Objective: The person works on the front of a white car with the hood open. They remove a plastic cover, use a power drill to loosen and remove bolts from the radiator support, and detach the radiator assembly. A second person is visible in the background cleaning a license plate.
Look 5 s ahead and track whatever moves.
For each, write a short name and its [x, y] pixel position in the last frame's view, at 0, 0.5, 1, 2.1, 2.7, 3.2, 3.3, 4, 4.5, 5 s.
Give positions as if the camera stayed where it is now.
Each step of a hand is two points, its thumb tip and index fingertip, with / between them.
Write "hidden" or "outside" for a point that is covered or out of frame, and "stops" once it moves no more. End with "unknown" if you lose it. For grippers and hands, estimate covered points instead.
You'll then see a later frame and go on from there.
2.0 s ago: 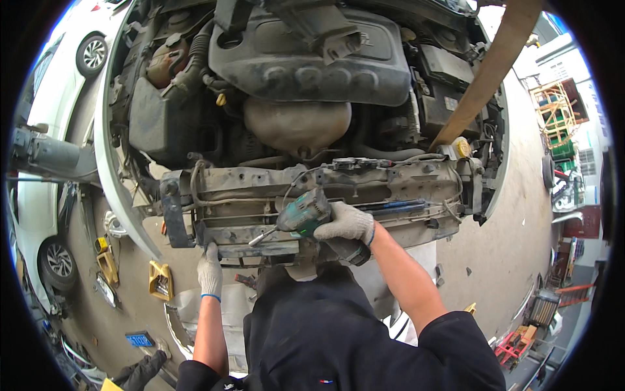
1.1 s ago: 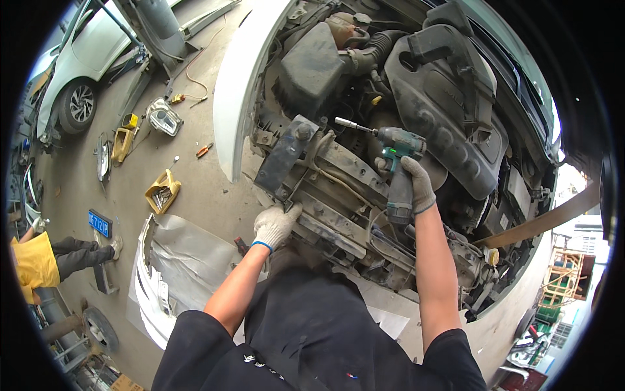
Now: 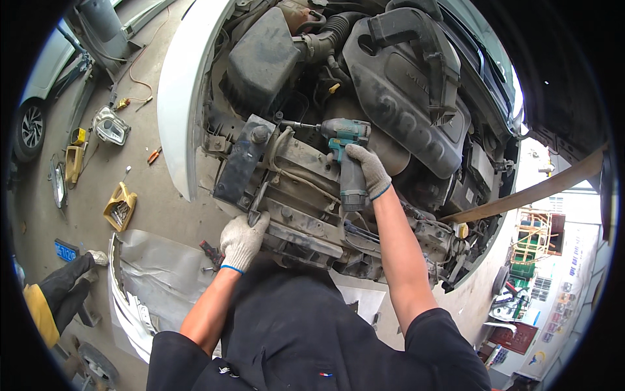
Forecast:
teal cordless impact driver: [347, 140] [441, 180] [434, 262] [414, 228] [416, 230] [418, 226] [419, 225] [414, 216] [415, 220] [417, 228]
dusty radiator support assembly: [327, 203] [339, 214] [334, 222] [353, 209] [354, 206] [358, 197] [355, 198] [342, 226] [349, 208] [310, 240]
left hand: [265, 213]/[253, 226] [253, 210]/[239, 217] [241, 207]/[229, 212] [317, 161]/[309, 161] [315, 160]/[310, 161] [317, 127]/[309, 137] [308, 122]/[303, 131] [300, 148]/[292, 150] [291, 145]/[286, 151] [220, 249]/[217, 263]
right hand: [349, 146]/[336, 143] [443, 193]/[430, 177] [436, 273]/[428, 257] [422, 238]/[396, 231] [425, 237]/[398, 228] [426, 232]/[400, 229] [427, 231]/[400, 230] [415, 224]/[406, 209] [421, 228]/[398, 225] [422, 235]/[401, 227]

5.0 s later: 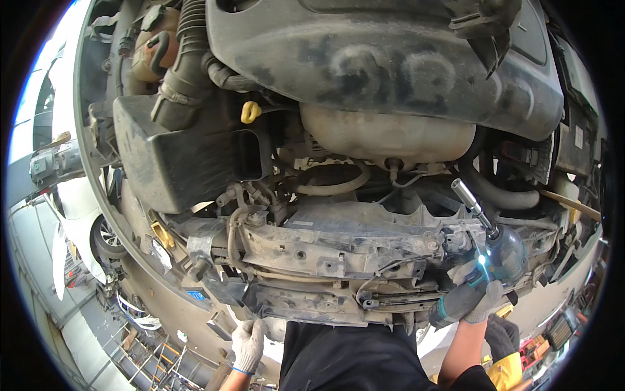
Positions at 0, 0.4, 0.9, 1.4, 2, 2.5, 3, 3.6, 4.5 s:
teal cordless impact driver: [496, 262] [471, 260] [480, 267] [473, 270] [500, 273] [503, 267] [496, 247] [476, 300] [459, 340]
dusty radiator support assembly: [366, 269] [363, 269] [366, 272] [354, 281] [363, 268] [361, 269] [354, 282] [355, 286] [375, 314]
left hand: [259, 322]/[264, 328] [245, 309]/[243, 316] [252, 308]/[249, 307] [264, 307]/[262, 302] [273, 309]/[268, 298] [274, 303]/[268, 291] [278, 292]/[278, 293] [284, 282]/[283, 281] [302, 315]/[302, 312]
right hand: [496, 286]/[476, 251] [489, 280]/[461, 242] [495, 275]/[465, 240] [491, 272]/[461, 238] [501, 286]/[482, 255] [502, 291]/[487, 254] [497, 264]/[480, 237] [469, 320]/[466, 287] [453, 351]/[454, 330]

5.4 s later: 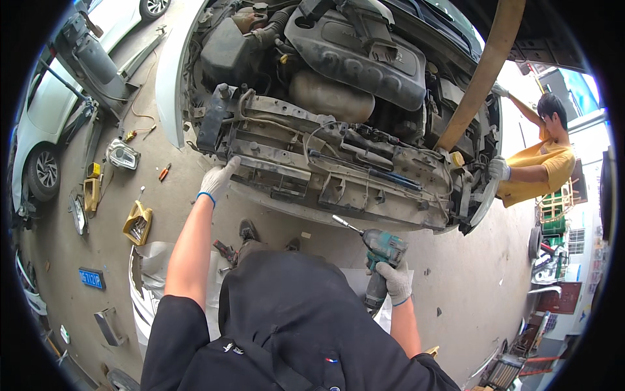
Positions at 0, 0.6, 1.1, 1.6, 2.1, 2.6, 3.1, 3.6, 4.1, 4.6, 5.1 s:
teal cordless impact driver: [383, 252] [363, 251] [364, 255] [383, 243] [374, 225] [369, 229] [368, 188] [382, 160] [374, 148] [352, 144] [319, 177]
dusty radiator support assembly: [332, 161] [329, 158] [330, 161] [330, 159] [328, 155] [328, 161] [332, 161] [326, 159] [313, 156] [315, 151] [313, 149]
left hand: [236, 158]/[227, 175] [242, 149]/[234, 163] [238, 148]/[233, 159] [238, 147]/[235, 159] [239, 150]/[234, 163] [242, 152]/[239, 169] [238, 154]/[235, 170] [232, 156]/[229, 167] [246, 162]/[235, 171] [247, 169]/[238, 173] [191, 267]/[193, 269]
right hand: [378, 266]/[376, 250] [357, 269]/[354, 254] [357, 269]/[355, 256] [376, 254]/[375, 241] [366, 238]/[364, 223] [358, 239]/[360, 226] [359, 202]/[358, 193] [379, 174]/[375, 165] [372, 157]/[369, 148] [352, 157]/[351, 150] [318, 195]/[316, 181]

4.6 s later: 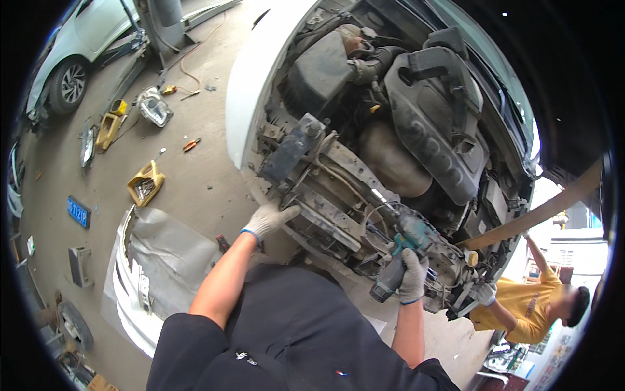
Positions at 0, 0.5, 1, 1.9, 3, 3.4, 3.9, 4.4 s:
teal cordless impact driver: [409, 238] [368, 252] [322, 249] [156, 227] [150, 157] [187, 148] [180, 167] [190, 176]
left hand: [298, 209]/[282, 202] [194, 261]/[194, 264] [207, 252]/[206, 240] [151, 237]/[161, 227] [136, 199]/[139, 194] [128, 209]/[131, 208] [171, 316]/[176, 321] [203, 321]/[205, 328]
right hand: [405, 251]/[404, 239] [361, 270]/[362, 253] [325, 270]/[321, 252] [162, 245]/[162, 216] [149, 169]/[151, 166] [183, 159]/[193, 154] [182, 170]/[189, 165] [193, 185]/[195, 177]

